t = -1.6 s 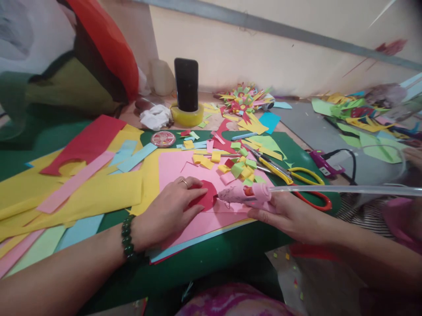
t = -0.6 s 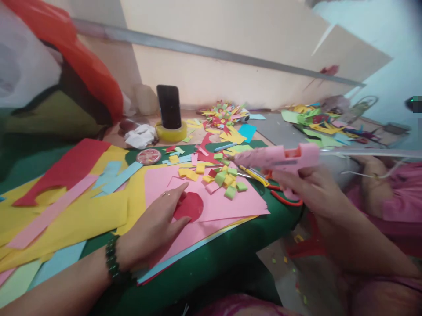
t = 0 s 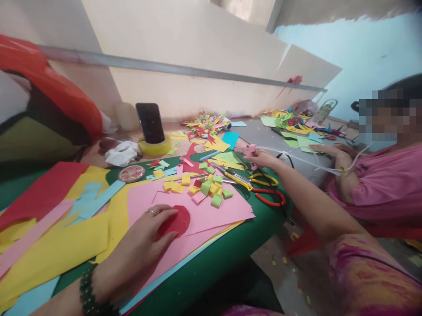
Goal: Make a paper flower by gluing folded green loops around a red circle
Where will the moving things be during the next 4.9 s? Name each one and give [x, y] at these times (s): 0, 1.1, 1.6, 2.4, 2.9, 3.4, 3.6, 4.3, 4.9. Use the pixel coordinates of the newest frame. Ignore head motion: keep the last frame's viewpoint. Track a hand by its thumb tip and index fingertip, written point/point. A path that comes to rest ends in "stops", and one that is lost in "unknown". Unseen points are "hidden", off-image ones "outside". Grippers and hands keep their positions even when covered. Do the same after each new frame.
folded green paper loop: [228, 193] [228, 193] [228, 193] [226, 193] [235, 185] [189, 215] [188, 216] [188, 221] [187, 222]
left hand: [176, 227]/[179, 214] [180, 227]/[180, 221] [178, 227]/[181, 222] [178, 228]/[181, 223] stops

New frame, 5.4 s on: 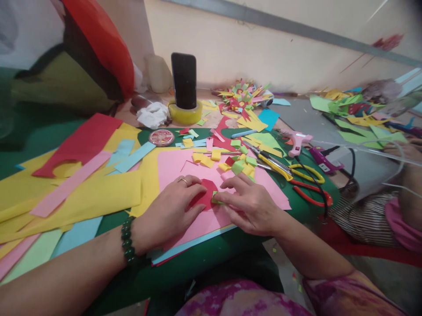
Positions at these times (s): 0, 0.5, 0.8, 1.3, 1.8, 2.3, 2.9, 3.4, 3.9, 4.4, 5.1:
folded green paper loop: [216, 197] [216, 198] [216, 199] [216, 199] [219, 199] [219, 200] [219, 200] [216, 199] [220, 201] [218, 201] [209, 211]
right hand: [225, 204]/[213, 200] [223, 202]/[215, 200] [218, 202]/[216, 199] [218, 200]/[215, 200] [222, 204]/[220, 200] [220, 202]/[218, 201] [218, 203]/[217, 200] [213, 216]/[214, 204] [221, 211]/[219, 193] [219, 209]/[223, 204] [299, 167]/[294, 169]

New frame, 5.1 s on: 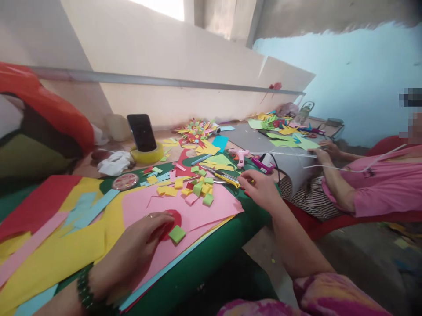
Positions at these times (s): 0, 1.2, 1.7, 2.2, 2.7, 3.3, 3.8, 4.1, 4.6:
pink hot glue gun: [241, 155] [241, 155] [240, 160] [237, 168] [200, 222] [198, 219] [200, 213] [198, 215] [193, 205]
left hand: [172, 226]/[177, 223] [168, 227]/[174, 235] [165, 228]/[173, 237] [164, 228]/[175, 234] [164, 230]/[175, 235] [163, 230]/[174, 236] [162, 230]/[176, 233] [162, 231]/[175, 234] [158, 231]/[170, 231]
right hand: [239, 177]/[238, 180] [228, 167]/[235, 173] unknown

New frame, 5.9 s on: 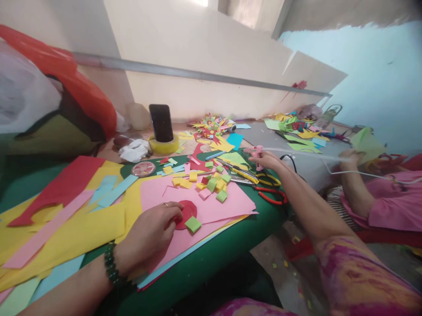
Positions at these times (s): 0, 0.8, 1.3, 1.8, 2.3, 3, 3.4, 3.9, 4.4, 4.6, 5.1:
folded green paper loop: [226, 178] [226, 178] [232, 168] [198, 212] stops
right hand: [250, 158]/[256, 165] [234, 173]/[238, 172] [232, 174]/[232, 172] [202, 217]/[199, 216] [200, 216]/[196, 218] [201, 218]/[197, 219] [204, 212]/[194, 217] [203, 217]/[196, 215] [202, 219]/[196, 219] stops

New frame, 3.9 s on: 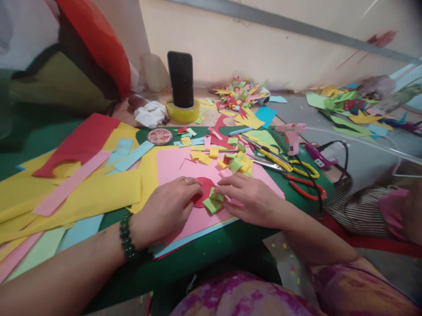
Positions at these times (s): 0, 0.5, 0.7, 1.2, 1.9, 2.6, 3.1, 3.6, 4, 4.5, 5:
right hand: [223, 199]/[215, 195] [222, 200]/[214, 199] [221, 200]/[213, 199] [223, 200]/[213, 200] [222, 202]/[211, 203] [225, 199]/[211, 200] [221, 202]/[214, 203] [221, 200]/[212, 201] [225, 196]/[213, 200] [224, 195]/[211, 200] [230, 189]/[224, 195]

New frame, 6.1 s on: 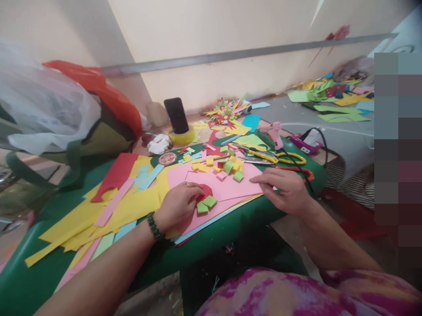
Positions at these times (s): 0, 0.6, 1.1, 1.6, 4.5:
pink hot glue gun: [275, 130] [275, 130] [288, 117] [234, 183] [272, 130]
left hand: [198, 194]/[205, 198] [196, 195]/[203, 201] [197, 195]/[204, 200] [195, 196]/[203, 201] [193, 194]/[199, 204]
right hand: [262, 181]/[251, 184] [279, 137]/[288, 143] [277, 127]/[279, 130] [229, 198]/[257, 198] [264, 134]/[272, 140]

